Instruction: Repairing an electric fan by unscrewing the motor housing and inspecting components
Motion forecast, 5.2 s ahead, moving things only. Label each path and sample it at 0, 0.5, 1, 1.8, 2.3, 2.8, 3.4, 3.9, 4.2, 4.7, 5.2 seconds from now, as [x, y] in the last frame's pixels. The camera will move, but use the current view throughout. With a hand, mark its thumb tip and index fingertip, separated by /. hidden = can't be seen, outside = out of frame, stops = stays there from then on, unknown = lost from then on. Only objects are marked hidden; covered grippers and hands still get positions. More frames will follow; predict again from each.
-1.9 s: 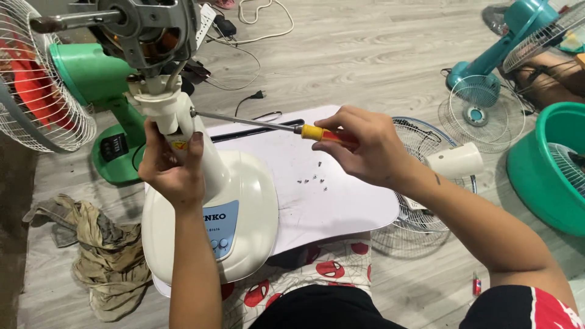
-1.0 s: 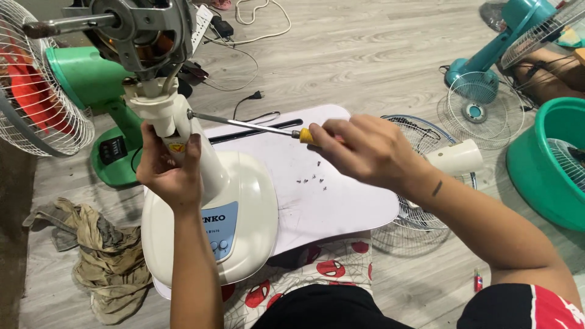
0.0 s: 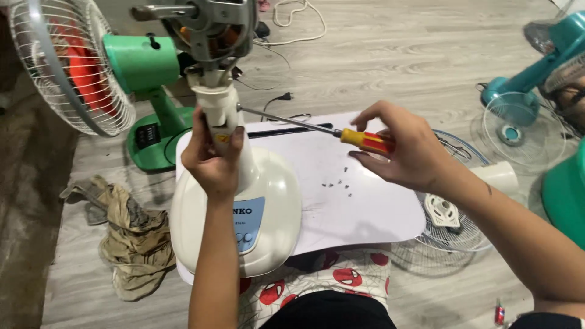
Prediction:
right hand: [353, 145]/[350, 122] [362, 162]/[349, 134] [362, 131]/[342, 128] [351, 139]/[340, 125] [358, 141]/[345, 119] [347, 151]/[339, 131] [352, 140]/[344, 124] [347, 148]/[345, 123] [354, 132]/[343, 137] [346, 131]/[343, 146] [351, 132]/[349, 144]

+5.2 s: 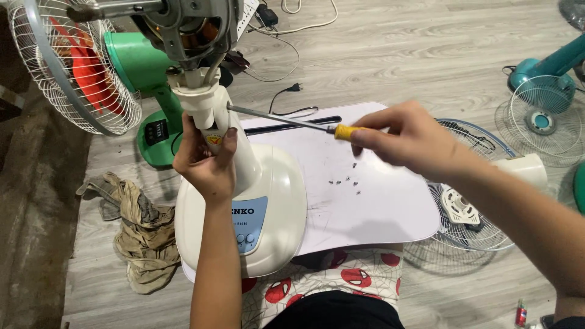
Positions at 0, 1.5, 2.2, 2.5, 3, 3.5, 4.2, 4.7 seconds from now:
right hand: [359, 129]/[357, 142] [358, 139]/[353, 128] [355, 145]/[357, 117] [361, 133]/[355, 126] [360, 137]/[366, 112] [361, 133]/[362, 116] [360, 127]/[357, 114] [349, 136]/[348, 100]

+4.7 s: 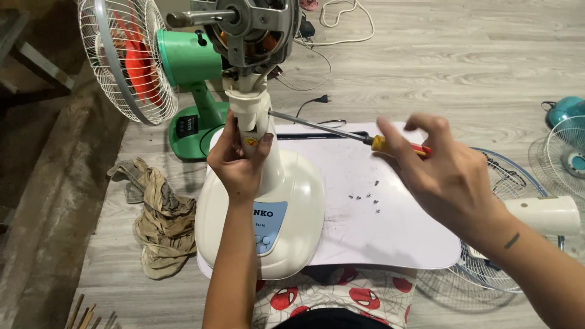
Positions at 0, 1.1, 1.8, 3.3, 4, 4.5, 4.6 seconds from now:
right hand: [380, 152]/[385, 117] [388, 163]/[375, 127] [399, 144]/[390, 126] [402, 156]/[395, 131] [404, 152]/[409, 117] [403, 151]/[403, 129] [404, 155]/[402, 125]

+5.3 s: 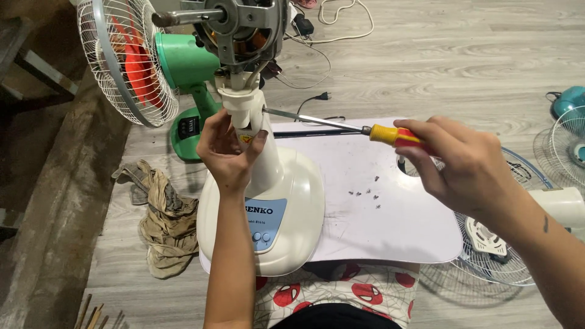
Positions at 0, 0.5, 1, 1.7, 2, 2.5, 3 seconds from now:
right hand: [403, 145]/[401, 122] [397, 152]/[399, 136] [391, 149]/[399, 122] [392, 155]/[394, 123] [390, 140]/[386, 120] [385, 144]/[379, 126] [385, 135]/[380, 121]

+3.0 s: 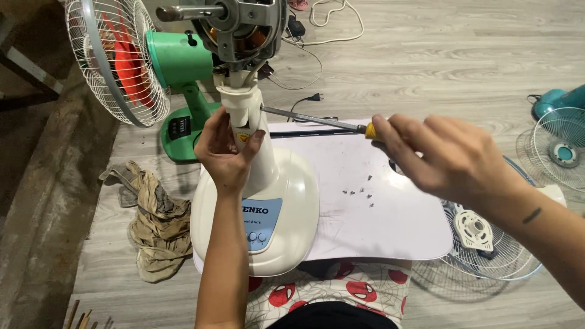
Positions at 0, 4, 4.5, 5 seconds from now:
screwdriver with yellow and red handle: [359, 129] [436, 175] [388, 153] [427, 168]
left hand: [260, 135]/[230, 106] [189, 205]/[194, 194] [242, 165]/[204, 107] [192, 226]/[169, 213]
right hand: [383, 133]/[379, 119] [432, 181]/[433, 172] [392, 167]/[399, 145] [430, 181]/[441, 164]

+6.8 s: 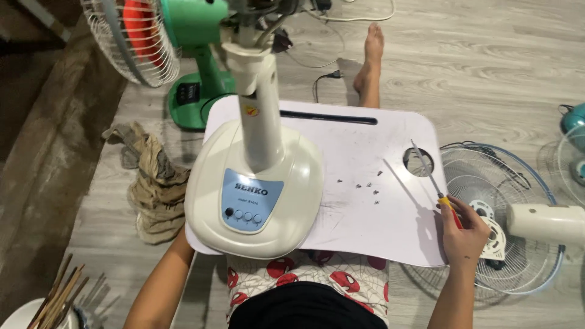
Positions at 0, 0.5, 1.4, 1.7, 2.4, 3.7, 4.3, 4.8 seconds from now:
screwdriver with yellow and red handle: [440, 195] [441, 193] [433, 196] [429, 195] stops
smartphone: hidden [181, 199] [128, 203] [135, 188] [198, 188] [198, 182] [199, 182] [203, 180]
left hand: [239, 177]/[224, 160] [192, 194]/[165, 180] [113, 214]/[106, 200] [134, 202]/[73, 163] [196, 206]/[149, 136] [196, 198]/[149, 133] [195, 194]/[153, 134] [203, 200]/[156, 131]
right hand: [443, 207]/[451, 197] [446, 204]/[452, 195] [438, 205]/[445, 197] [433, 205]/[442, 196] [430, 203]/[438, 193] stops

